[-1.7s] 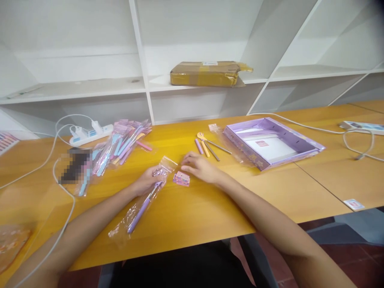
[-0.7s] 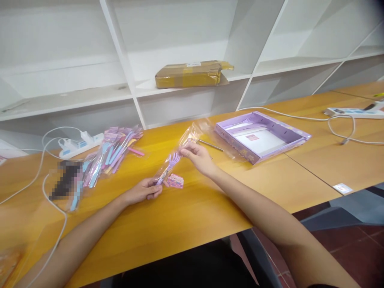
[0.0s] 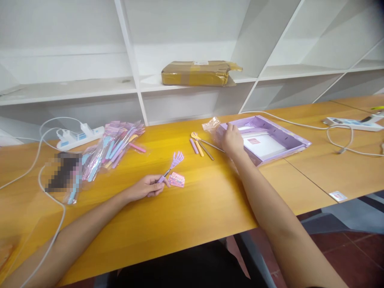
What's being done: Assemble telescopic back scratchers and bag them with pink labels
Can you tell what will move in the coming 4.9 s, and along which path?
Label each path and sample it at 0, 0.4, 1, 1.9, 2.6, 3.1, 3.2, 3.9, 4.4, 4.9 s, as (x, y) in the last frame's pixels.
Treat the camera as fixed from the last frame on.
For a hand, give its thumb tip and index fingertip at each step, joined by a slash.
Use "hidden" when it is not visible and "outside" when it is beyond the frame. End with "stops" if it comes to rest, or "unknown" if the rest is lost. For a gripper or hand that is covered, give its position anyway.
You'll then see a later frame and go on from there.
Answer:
purple back scratcher with metal shaft: (171, 168) (171, 168) (183, 185) (178, 187) (177, 192) (180, 191) (179, 193) (177, 201) (177, 200) (187, 197)
left hand: (165, 184)/(168, 187) (165, 184)/(168, 188) (169, 190)/(168, 192) (162, 183)/(155, 188) (160, 184)/(153, 188) (166, 187)/(159, 191) (164, 185)/(159, 191) (157, 175)/(153, 183) (154, 173)/(152, 180) (160, 177)/(156, 185)
right hand: (221, 131)/(226, 124) (216, 141)/(217, 141) (166, 191)/(179, 189) (163, 186)/(175, 190) (163, 190)/(174, 194) (160, 189)/(168, 196) (161, 189)/(169, 197) (160, 189)/(167, 196) (160, 190)/(167, 196) (161, 187)/(171, 195)

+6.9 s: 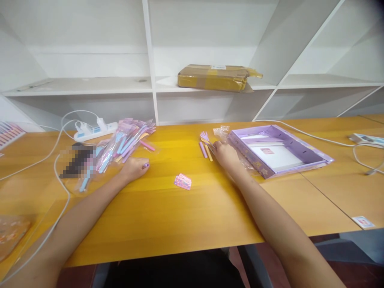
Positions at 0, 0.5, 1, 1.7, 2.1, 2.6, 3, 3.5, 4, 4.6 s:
purple handle grip: (146, 165) (146, 156) (167, 172) (182, 157) (204, 150) (202, 149) (200, 147) hidden hidden (202, 150)
blue back scratcher with metal shaft: hidden hidden hidden hidden hidden hidden hidden hidden (161, 161) (157, 199)
clear plastic sleeve: hidden hidden hidden hidden hidden hidden hidden hidden (162, 160) (146, 210)
pink and lilac label: hidden hidden hidden hidden hidden hidden hidden hidden (182, 149) (175, 171)
left hand: (145, 165)/(142, 170) (148, 160)/(150, 160) (169, 170)/(165, 159) (161, 164)/(163, 161) (151, 161)/(153, 151) (152, 161)/(155, 153) (150, 161)/(152, 164) (137, 151)/(136, 145) (151, 168)/(152, 169) (175, 186)/(178, 176)
right hand: (213, 147)/(216, 147) (211, 145)/(214, 148) (172, 179)/(171, 162) (184, 167)/(185, 158) (204, 149)/(208, 149) (203, 148)/(207, 148) (202, 150)/(201, 151) (199, 155)/(198, 156) (187, 160)/(191, 148) (183, 169)/(183, 160)

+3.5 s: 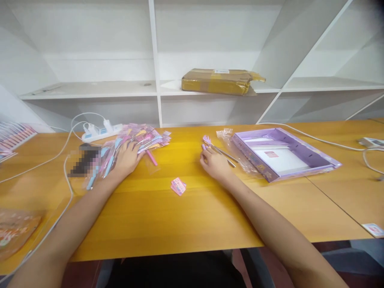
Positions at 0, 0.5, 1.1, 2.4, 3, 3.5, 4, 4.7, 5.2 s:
blue back scratcher with metal shaft: hidden (165, 162) (163, 197) (174, 185) (173, 178) (169, 177) (187, 197) (196, 186) (241, 123)
blue handle grip: hidden hidden (137, 229) (157, 209) (154, 203) (154, 203) (160, 191) (165, 178) (148, 164)
clear plastic sleeve: hidden (166, 161) (151, 208) (196, 169) (272, 108) (235, 146) (234, 151) stops
pink and lilac label: hidden (185, 150) (179, 172) hidden (186, 182) stops
left hand: (142, 152)/(141, 146) (155, 168)/(156, 170) (179, 186)/(182, 177) (177, 201)/(181, 197) (177, 195)/(180, 196) (175, 192)/(178, 195) (176, 201)/(180, 194) (157, 171)/(156, 177) (147, 163)/(144, 168)
right hand: (202, 157)/(201, 158) (190, 161)/(194, 150) (187, 170)/(186, 161) (214, 147)/(213, 151) (265, 113)/(261, 118) (235, 142)/(238, 138) (175, 200)/(186, 207) (183, 181)/(192, 194) (229, 130)/(238, 137)

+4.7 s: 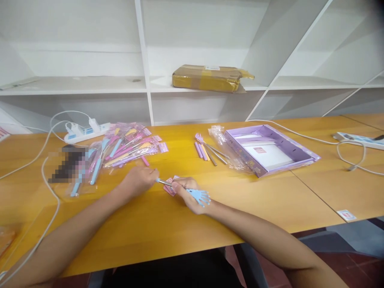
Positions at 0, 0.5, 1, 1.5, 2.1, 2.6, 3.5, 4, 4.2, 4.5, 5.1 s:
blue back scratcher with metal shaft: (187, 191) (232, 122) (203, 145) (199, 143) (200, 147) stops
blue handle grip: (157, 180) (139, 166) (142, 168) (141, 160) (175, 162) (202, 150) hidden hidden (201, 153) stops
purple back scratcher with metal shaft: hidden hidden hidden hidden hidden hidden hidden (149, 164) (162, 186) (157, 196) (159, 196)
purple handle grip: hidden hidden hidden hidden hidden hidden hidden hidden (138, 216) (135, 231) (129, 224)
clear plastic sleeve: hidden hidden hidden hidden hidden hidden hidden (144, 166) (144, 204) (142, 215) (142, 210)
pink and lilac label: hidden hidden hidden hidden hidden hidden (164, 155) (169, 152) (171, 169) (167, 167) (175, 173)
left hand: (148, 173)/(148, 179) (138, 165)/(135, 170) (142, 167)/(142, 171) (144, 159)/(146, 166) (158, 169)/(161, 166) (147, 165)/(147, 166) (143, 164)/(142, 156) (144, 170)/(144, 171) (164, 191)/(162, 185) (168, 181)/(169, 181) (171, 187)/(175, 181)
right hand: (175, 183)/(185, 195) (220, 129)/(229, 136) (206, 145)/(209, 142) (201, 146)/(201, 147) (178, 167)/(181, 173) (202, 150)/(206, 151) (198, 150)/(201, 153) (188, 159)/(186, 153) (177, 175)/(175, 164) (172, 180)/(173, 171) (180, 171)/(180, 171)

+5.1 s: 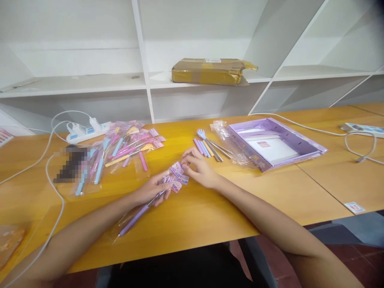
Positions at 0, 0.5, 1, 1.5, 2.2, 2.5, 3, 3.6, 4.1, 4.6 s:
purple back scratcher with metal shaft: (162, 192) (153, 186) (175, 183) (175, 179) (178, 176) (184, 175) (190, 195) (187, 190) (187, 189) (213, 162)
purple handle grip: (133, 221) (135, 214) (157, 209) (149, 204) (154, 206) (167, 187) (166, 185) (165, 183) (162, 181) (114, 153)
clear plastic sleeve: (146, 206) (148, 195) (185, 162) (253, 107) (228, 140) (230, 143) stops
pink and lilac label: (177, 170) (184, 175) hidden hidden (181, 177) stops
left hand: (174, 183)/(177, 177) (166, 172)/(168, 176) (169, 191)/(178, 193) (172, 192)/(176, 194) (174, 189)/(180, 190) (176, 190)/(178, 187) (170, 195)/(168, 196) (162, 176)/(158, 183) (160, 172)/(156, 180) (119, 148)/(114, 158)
right hand: (183, 167)/(182, 167) (183, 165)/(184, 168) (204, 141)/(201, 151) (253, 107)/(250, 114) (222, 130)/(227, 123) (185, 186)/(186, 181) (172, 197)/(184, 203) (172, 188)/(187, 194) (174, 186)/(187, 194) (201, 159)/(208, 170)

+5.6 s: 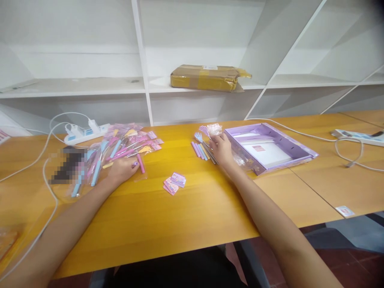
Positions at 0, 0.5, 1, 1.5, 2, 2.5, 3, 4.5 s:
purple back scratcher with metal shaft: (210, 139) (213, 145) (217, 152) stops
purple handle grip: (134, 166) (137, 159) (164, 179) (197, 148) (194, 148) (178, 157) stops
pink back scratcher in clear sleeve: hidden hidden hidden hidden (133, 150) (133, 150) hidden (140, 208)
left hand: (135, 163)/(132, 169) (141, 160)/(141, 162) (166, 174)/(167, 177) (142, 164)/(142, 162) (144, 168)/(138, 163) (138, 173)/(143, 161) unknown
right hand: (211, 141)/(209, 139) (209, 141)/(208, 142) (168, 188)/(169, 190) (201, 149)/(203, 152) (197, 152)/(195, 152) (196, 154)/(193, 156) (194, 156)/(191, 157) (179, 175)/(177, 172)

